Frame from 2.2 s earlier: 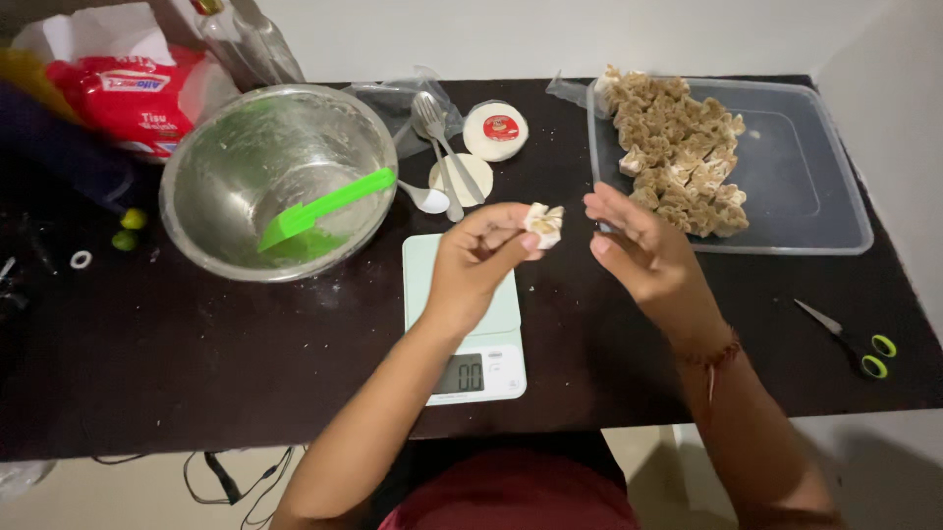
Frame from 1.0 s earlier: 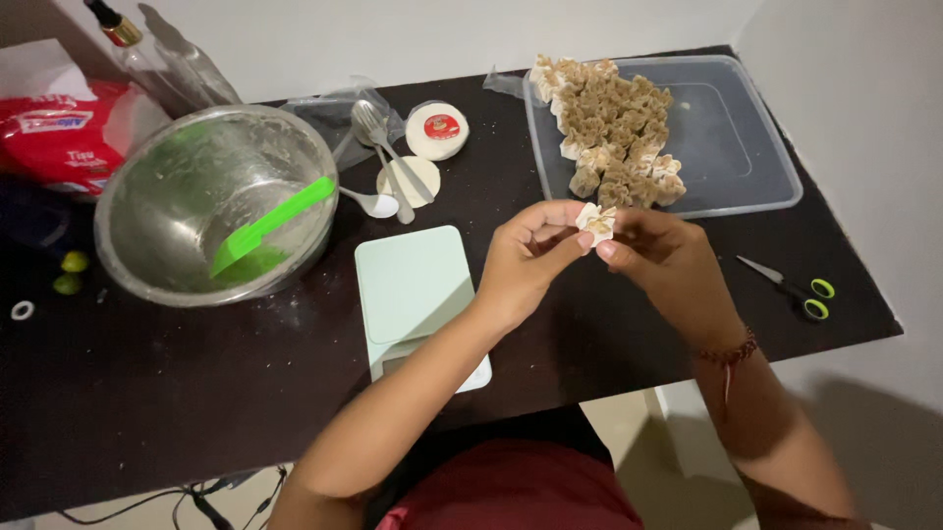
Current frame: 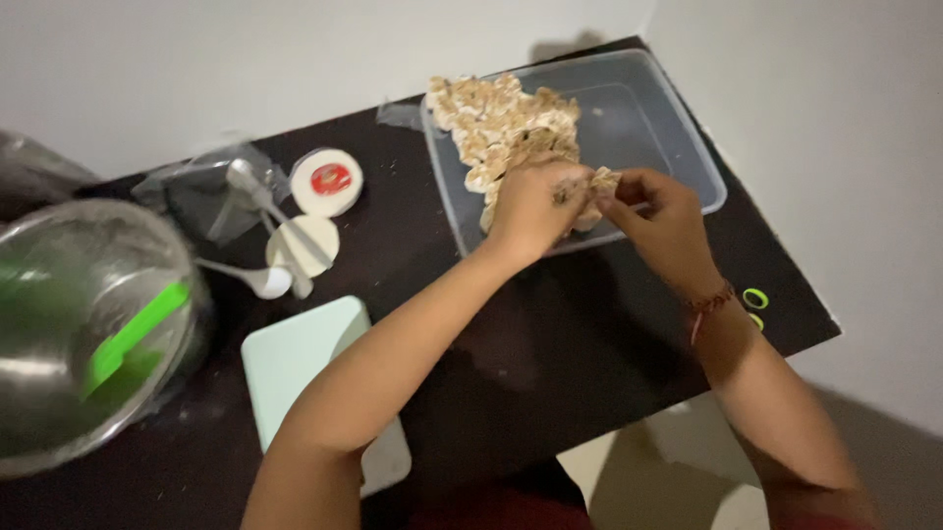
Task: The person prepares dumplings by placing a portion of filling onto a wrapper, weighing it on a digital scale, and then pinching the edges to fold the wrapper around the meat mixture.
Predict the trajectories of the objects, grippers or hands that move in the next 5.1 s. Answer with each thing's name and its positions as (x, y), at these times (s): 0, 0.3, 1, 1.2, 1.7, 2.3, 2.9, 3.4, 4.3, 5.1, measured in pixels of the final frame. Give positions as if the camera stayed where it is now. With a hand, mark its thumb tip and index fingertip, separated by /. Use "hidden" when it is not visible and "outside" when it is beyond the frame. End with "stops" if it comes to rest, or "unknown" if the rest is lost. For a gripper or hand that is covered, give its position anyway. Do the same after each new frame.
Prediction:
folded dumpling: (603, 183) (611, 154) (582, 168) (585, 170) hidden hidden hidden hidden hidden hidden
left hand: (590, 176)/(595, 166) (582, 156)/(598, 147) (562, 159)/(575, 156) (564, 156)/(582, 135) (468, 169)/(469, 143) (233, 283)/(241, 252) (216, 317)/(225, 292) (208, 326)/(217, 295) (197, 337)/(220, 296) (136, 410)/(207, 338)
right hand: (599, 200)/(609, 195) (613, 171)/(621, 165) (589, 178)/(589, 169) (602, 167)/(601, 148) (476, 155)/(469, 147) (264, 259)/(246, 243) (257, 284)/(242, 271) (273, 285)/(240, 278) (272, 278)/(250, 265) (266, 278)/(245, 264)

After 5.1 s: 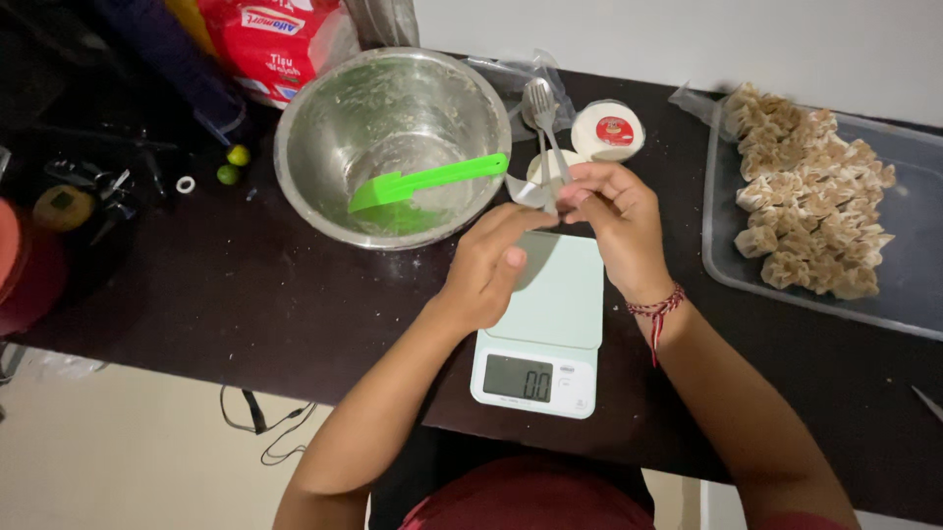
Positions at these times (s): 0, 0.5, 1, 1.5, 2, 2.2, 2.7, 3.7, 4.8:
metal fork: (553, 135) (553, 135) (553, 135) (553, 135) (553, 135) (553, 135) (553, 135) (548, 115) (438, 140)
metal spoon: (542, 150) (542, 150) (542, 150) (542, 150) (542, 150) (542, 150) (542, 150) (530, 117) (352, 143)
left hand: (515, 247)/(559, 220) (556, 248)/(560, 216) (549, 246)/(555, 218) (553, 248)/(556, 218) (547, 245)/(552, 217) (538, 240)/(545, 213) (528, 221)/(531, 195) (548, 166)/(539, 159) (338, 194)/(351, 199)
right hand: (580, 194)/(571, 174) (560, 205)/(549, 200) (560, 201)/(548, 194) (559, 203)/(547, 195) (556, 202)/(547, 196) (559, 200)/(547, 194) (564, 158)/(554, 151) (572, 170)/(568, 158) (467, 167)/(447, 140)

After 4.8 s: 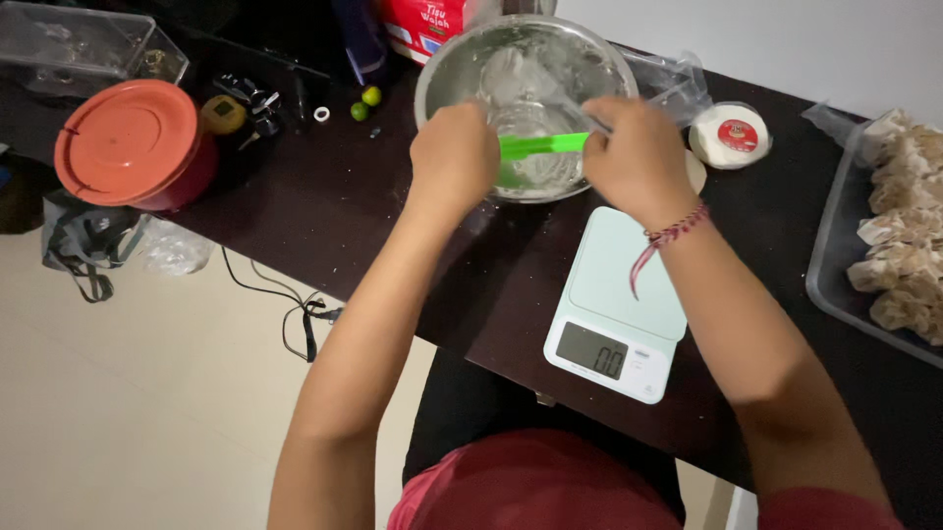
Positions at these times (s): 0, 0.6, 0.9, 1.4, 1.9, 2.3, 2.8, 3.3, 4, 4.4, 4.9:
metal fork: (572, 106) (518, 130) (497, 140) stops
metal spoon: (491, 96) (493, 121) (494, 133) (496, 150) stops
loose round dumpling wrappers: (693, 174) (693, 174) (693, 174) (693, 174) (675, 174) (683, 174) (761, 170) (770, 127) (568, 88) (526, 97) (749, 107)
left hand: (468, 141)/(476, 148) (488, 142)/(491, 140) (489, 156)/(486, 148) (707, 177)/(703, 164) (641, 160)/(642, 153) (667, 161)/(673, 141) (719, 136)/(726, 129) (736, 121)/(735, 110) (534, 77)/(535, 94) (494, 86)/(506, 102) (698, 96)/(732, 74)
right hand: (599, 134)/(584, 106) (543, 164)/(550, 165) (546, 163)/(550, 167) (714, 142)/(693, 123) (719, 177)/(700, 178) (712, 167)/(712, 135) (786, 161)/(782, 157) (823, 106)/(802, 109) (589, 37)/(596, 68) (547, 46)/(553, 74) (795, 72)/(779, 98)

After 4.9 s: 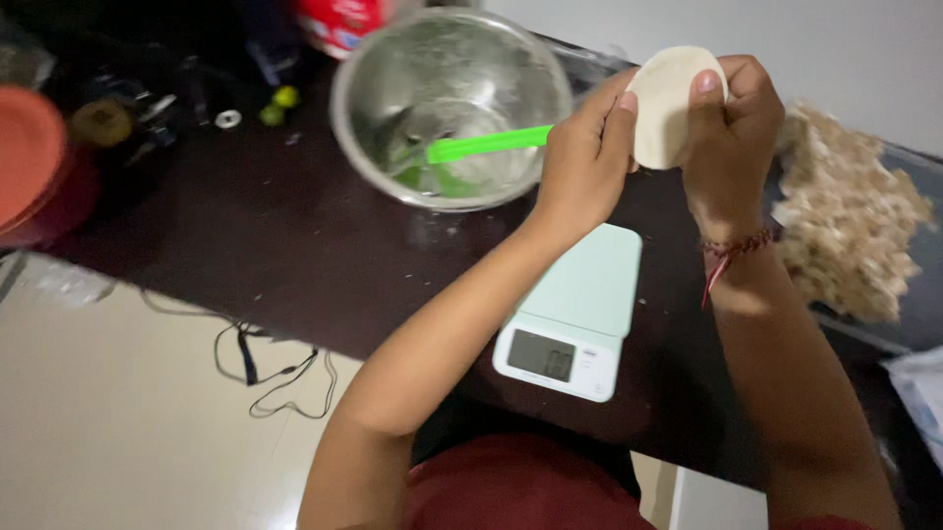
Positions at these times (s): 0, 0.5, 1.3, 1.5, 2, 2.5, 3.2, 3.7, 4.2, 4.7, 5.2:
loose round dumpling wrappers: (673, 107) (771, 118) (712, 124) (707, 132) (709, 138) (673, 128) hidden hidden hidden hidden hidden
wrapper pack with red label: (662, 126) (665, 129) (661, 128) (656, 131) (663, 130) (658, 131) (667, 135) (665, 135) (658, 146) (726, 120) (642, 81)
left hand: (624, 98)/(655, 74) (633, 142)/(656, 121) (650, 135)/(659, 104) (642, 130)/(656, 114) (643, 98)/(637, 107) (653, 95)/(646, 103) (652, 151)/(659, 113) (657, 108)/(653, 126) (650, 136)/(625, 117) (711, 118)/(676, 120) (646, 88)/(603, 58)
right hand: (713, 72)/(699, 96) (798, 133)/(801, 121) (733, 136)/(734, 120) (733, 142)/(725, 128) (729, 142)/(734, 129) (693, 128)/(693, 109) (694, 146)/(703, 131) (698, 130)/(698, 126) (661, 147)/(675, 148) (752, 103)/(755, 107) (679, 25)/(649, 81)

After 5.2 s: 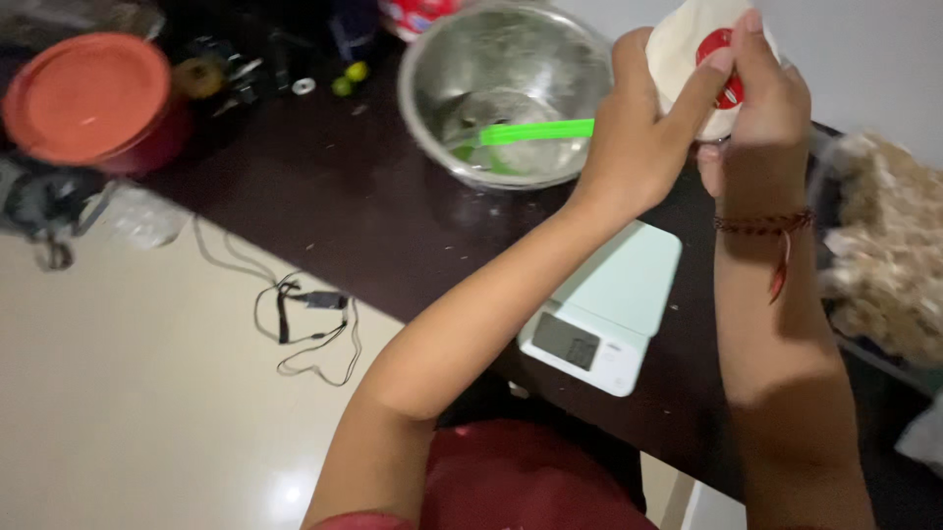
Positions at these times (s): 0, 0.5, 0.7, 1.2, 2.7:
wrapper pack with red label: (710, 68) (304, 103) (264, 140) (255, 137) (233, 133)
left hand: (714, 66)/(674, 44) (275, 125)/(282, 103) (235, 159)/(228, 133) (242, 158)/(217, 144) (421, 125)/(375, 86)
right hand: (755, 15)/(716, 71) (305, 95)/(301, 82) (287, 144)/(296, 117) (279, 138)/(280, 121) (607, 93)/(602, 95)

